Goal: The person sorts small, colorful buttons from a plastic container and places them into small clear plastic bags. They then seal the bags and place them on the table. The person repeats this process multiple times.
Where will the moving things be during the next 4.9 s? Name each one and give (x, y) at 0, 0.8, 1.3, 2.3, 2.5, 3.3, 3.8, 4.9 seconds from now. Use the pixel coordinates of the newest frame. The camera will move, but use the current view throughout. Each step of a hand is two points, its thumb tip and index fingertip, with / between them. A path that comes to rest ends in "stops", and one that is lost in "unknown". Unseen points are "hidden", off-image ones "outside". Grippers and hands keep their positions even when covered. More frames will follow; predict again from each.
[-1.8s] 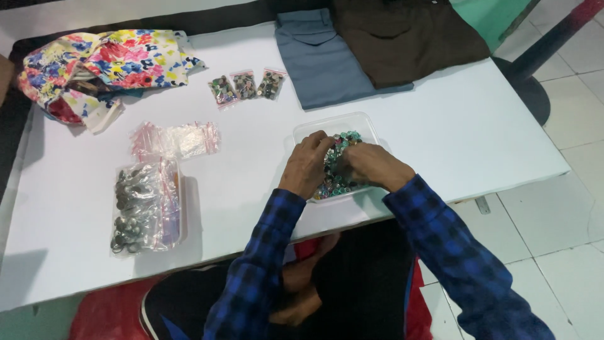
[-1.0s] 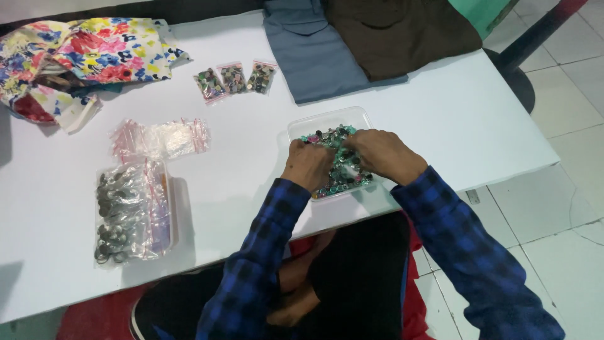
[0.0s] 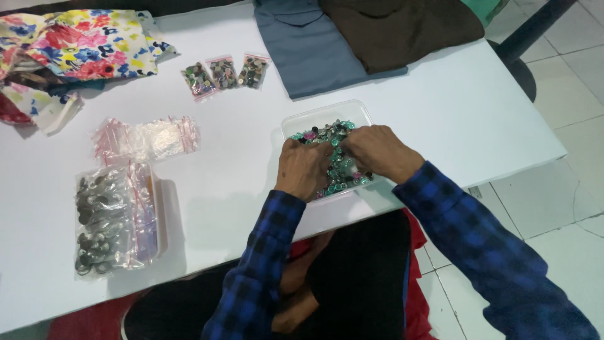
left hand: (326, 163)/(329, 155) (328, 151)/(333, 141) (323, 147)/(332, 140) (326, 150)/(333, 143) (328, 155)/(334, 144) (327, 149)/(333, 146) stops
right hand: (359, 154)/(357, 152) (355, 150)/(351, 148) (345, 143)/(338, 145) (357, 143)/(354, 143) (355, 159)/(352, 152) (351, 159)/(346, 150) (350, 154)/(348, 145) (345, 157)/(337, 155)

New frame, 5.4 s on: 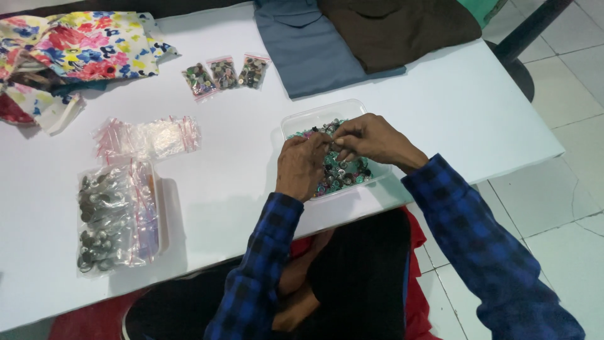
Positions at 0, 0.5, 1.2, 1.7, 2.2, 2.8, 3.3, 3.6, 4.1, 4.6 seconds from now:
left hand: (326, 147)/(331, 142) (324, 140)/(327, 134) (226, 192)/(227, 187) (229, 189)/(228, 188) (233, 191)/(224, 183) (314, 165)/(315, 161) (315, 165)/(327, 161) (317, 157)/(328, 148) (321, 158)/(324, 147) (323, 163)/(326, 154)
right hand: (337, 143)/(329, 143) (332, 135)/(321, 129) (236, 185)/(235, 183) (242, 185)/(241, 180) (241, 188)/(243, 172) (349, 161)/(342, 156) (353, 148)/(349, 149) (344, 163)/(342, 158) (334, 151)/(329, 150) (340, 157)/(332, 148)

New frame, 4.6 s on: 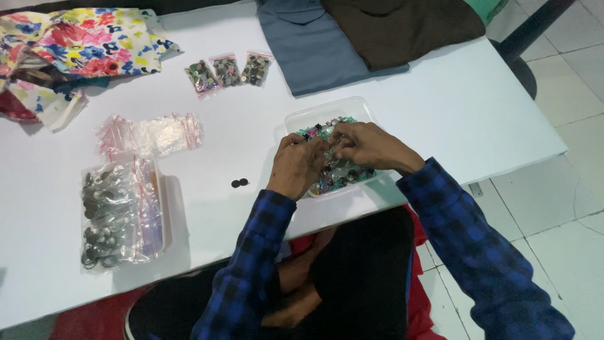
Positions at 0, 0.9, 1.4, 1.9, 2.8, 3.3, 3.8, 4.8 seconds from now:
right hand: (338, 155)/(331, 146) (342, 159)/(345, 157) (345, 150)/(342, 149) (340, 151)/(333, 145) (343, 162)/(346, 157) (349, 148)/(348, 145) (345, 155)/(341, 156) (352, 168)/(350, 168)

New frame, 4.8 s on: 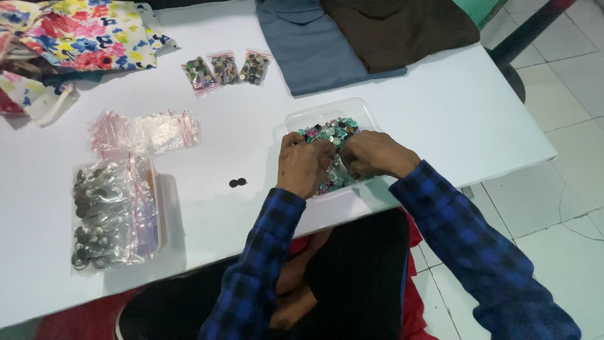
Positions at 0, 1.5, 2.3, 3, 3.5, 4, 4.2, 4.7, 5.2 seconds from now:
left hand: (325, 161)/(331, 158) (324, 159)/(331, 159) (325, 162)/(331, 156) (321, 148)/(322, 149) (239, 201)/(235, 198) (235, 196)/(234, 191) (237, 197)/(233, 191) (236, 196)/(222, 186) (328, 166)/(331, 163)
right hand: (351, 168)/(348, 168) (347, 168)/(348, 166) (345, 153)/(341, 156) (334, 147)/(323, 140) (258, 192)/(243, 192) (253, 189)/(246, 186) (248, 192)/(249, 184) (262, 203)/(260, 186) (347, 160)/(346, 156)

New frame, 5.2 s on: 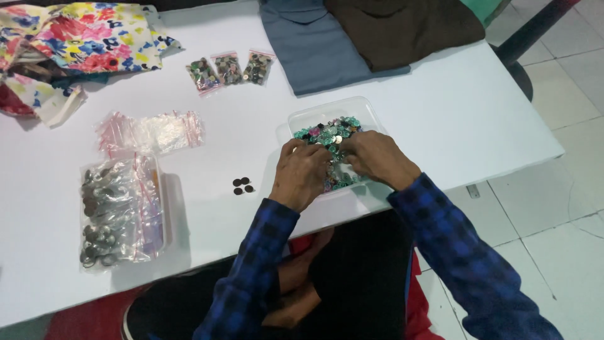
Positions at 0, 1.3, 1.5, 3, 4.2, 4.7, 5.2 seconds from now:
left hand: (327, 165)/(329, 162) (338, 151)/(339, 138) (332, 147)/(338, 142) (326, 148)/(330, 143) (235, 204)/(232, 201) stops
right hand: (346, 159)/(345, 155) (350, 144)/(343, 136) (352, 138)/(343, 133) (346, 146)/(343, 139) (246, 199)/(243, 198) (247, 196)/(249, 189) (250, 198)/(253, 186)

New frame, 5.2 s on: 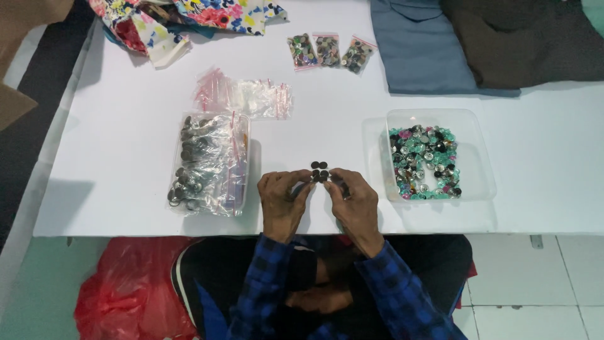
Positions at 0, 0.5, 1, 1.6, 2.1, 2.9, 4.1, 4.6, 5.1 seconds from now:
left hand: (313, 183)/(310, 176) (351, 180)/(350, 169) (412, 163)/(415, 167) (410, 161)/(421, 149) (410, 160)/(422, 151) (407, 160)/(417, 156) (404, 167)/(421, 151) (407, 164)/(424, 148) (411, 160)/(427, 147)
right hand: (327, 182)/(332, 172) (387, 189)/(388, 187) (436, 163)/(438, 163) (454, 153)/(439, 150) (454, 160)/(444, 157) (437, 169)/(435, 160) (455, 144)/(446, 142) (450, 156)/(440, 155) (455, 157)/(438, 148)

